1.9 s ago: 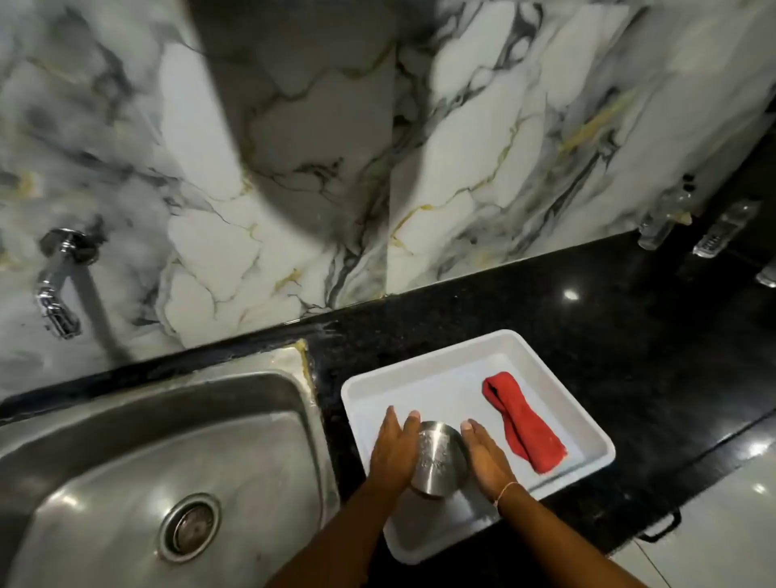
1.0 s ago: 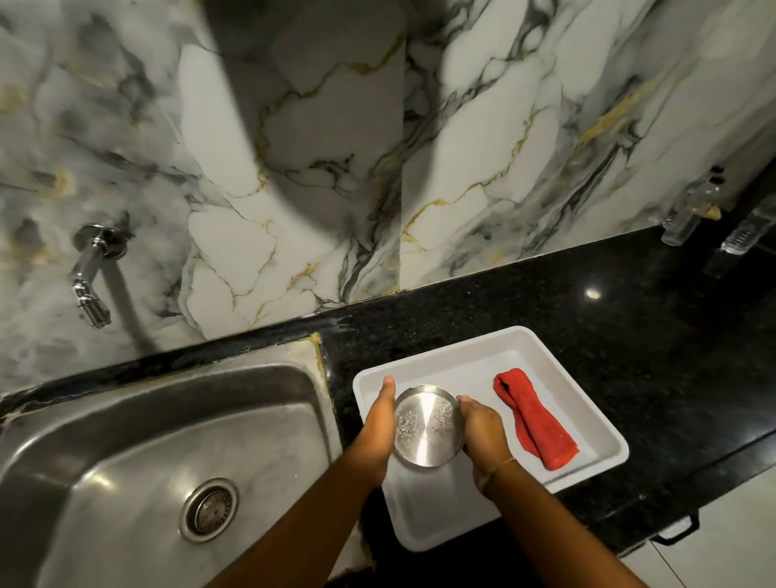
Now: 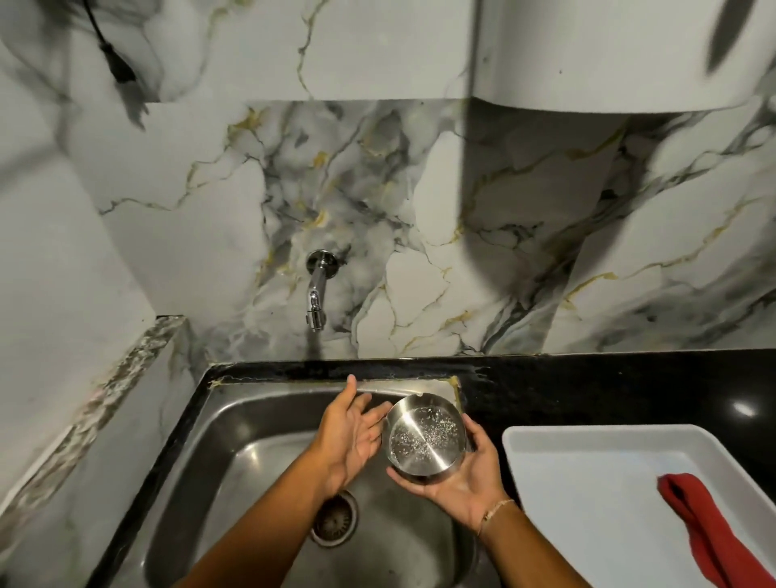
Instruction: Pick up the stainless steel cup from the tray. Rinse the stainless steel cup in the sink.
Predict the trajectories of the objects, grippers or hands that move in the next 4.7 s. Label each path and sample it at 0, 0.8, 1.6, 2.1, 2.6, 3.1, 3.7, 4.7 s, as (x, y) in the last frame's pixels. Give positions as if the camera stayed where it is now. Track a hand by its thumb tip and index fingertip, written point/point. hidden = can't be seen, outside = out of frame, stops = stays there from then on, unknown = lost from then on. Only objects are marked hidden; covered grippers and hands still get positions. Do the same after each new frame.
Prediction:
stainless steel cup: (424, 438) (335, 372) (315, 366) (336, 371) (324, 388) (318, 377) (325, 372) (331, 454)
left hand: (355, 377)/(370, 394) (335, 310)/(315, 297) (334, 312)/(328, 300) (331, 313)/(330, 300) (332, 313)/(330, 298) (333, 313)/(329, 297) (324, 321)/(323, 307) (329, 311)/(307, 276)
right hand: (450, 415)/(410, 427) (355, 348)/(325, 363) (333, 338)/(305, 352) (349, 349)/(328, 362) (335, 360)/(310, 378) (328, 347)/(307, 369) (332, 342)/(314, 358) (316, 465)/(326, 427)

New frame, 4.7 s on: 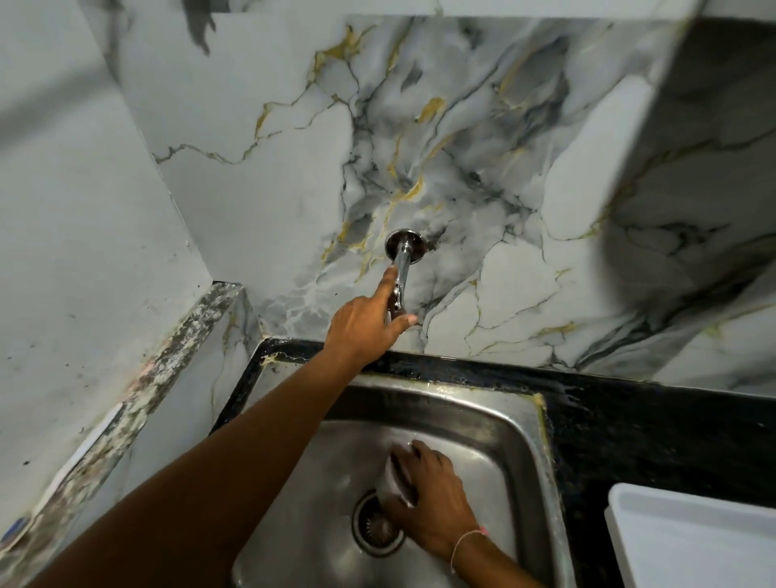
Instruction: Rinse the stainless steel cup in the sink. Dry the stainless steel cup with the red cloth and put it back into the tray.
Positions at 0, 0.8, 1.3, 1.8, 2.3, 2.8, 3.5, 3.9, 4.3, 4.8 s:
stainless steel cup: (398, 483) (463, 514) outside outside outside outside outside outside (576, 573) (590, 574)
left hand: (413, 312)/(389, 264) (426, 477)/(457, 478) (584, 544)/(625, 557) (652, 583)/(681, 584) (660, 572)/(694, 585) (595, 562)/outside (626, 585)/(638, 563) (624, 552)/(642, 562) (572, 517)/(602, 548) (561, 503)/(594, 536)
right hand: (381, 496)/(392, 445) (523, 482)/(512, 454) (753, 586)/outside outside outside outside outside outside outside outside

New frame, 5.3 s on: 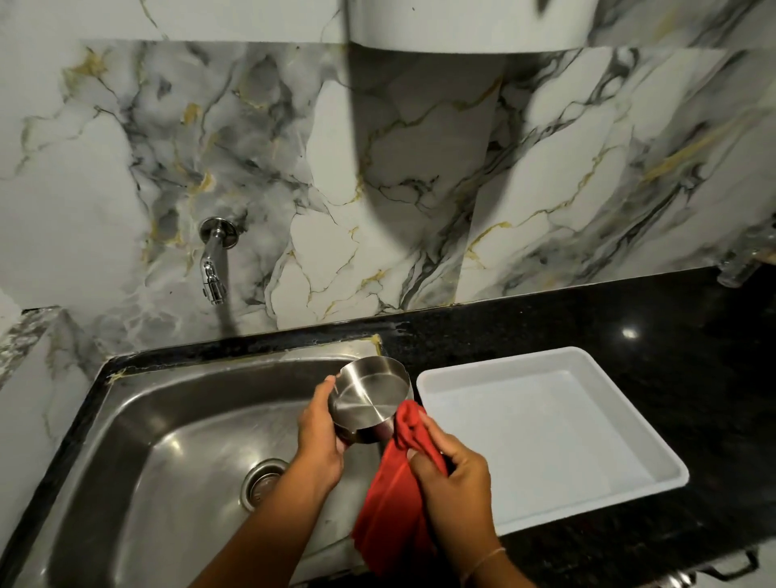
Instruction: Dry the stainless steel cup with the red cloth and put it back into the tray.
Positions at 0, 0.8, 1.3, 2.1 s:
stainless steel cup: (370, 399) (457, 428) (497, 427) (506, 442)
red cloth: (395, 495) (591, 436) (609, 420) (598, 429)
left hand: (339, 379)/(348, 384) (426, 411)/(435, 410) (466, 416)/(466, 417) (469, 401)/(475, 428)
right hand: (408, 456)/(409, 411) (591, 415)/(592, 404) (559, 398)/(552, 394) (535, 417)/(519, 431)

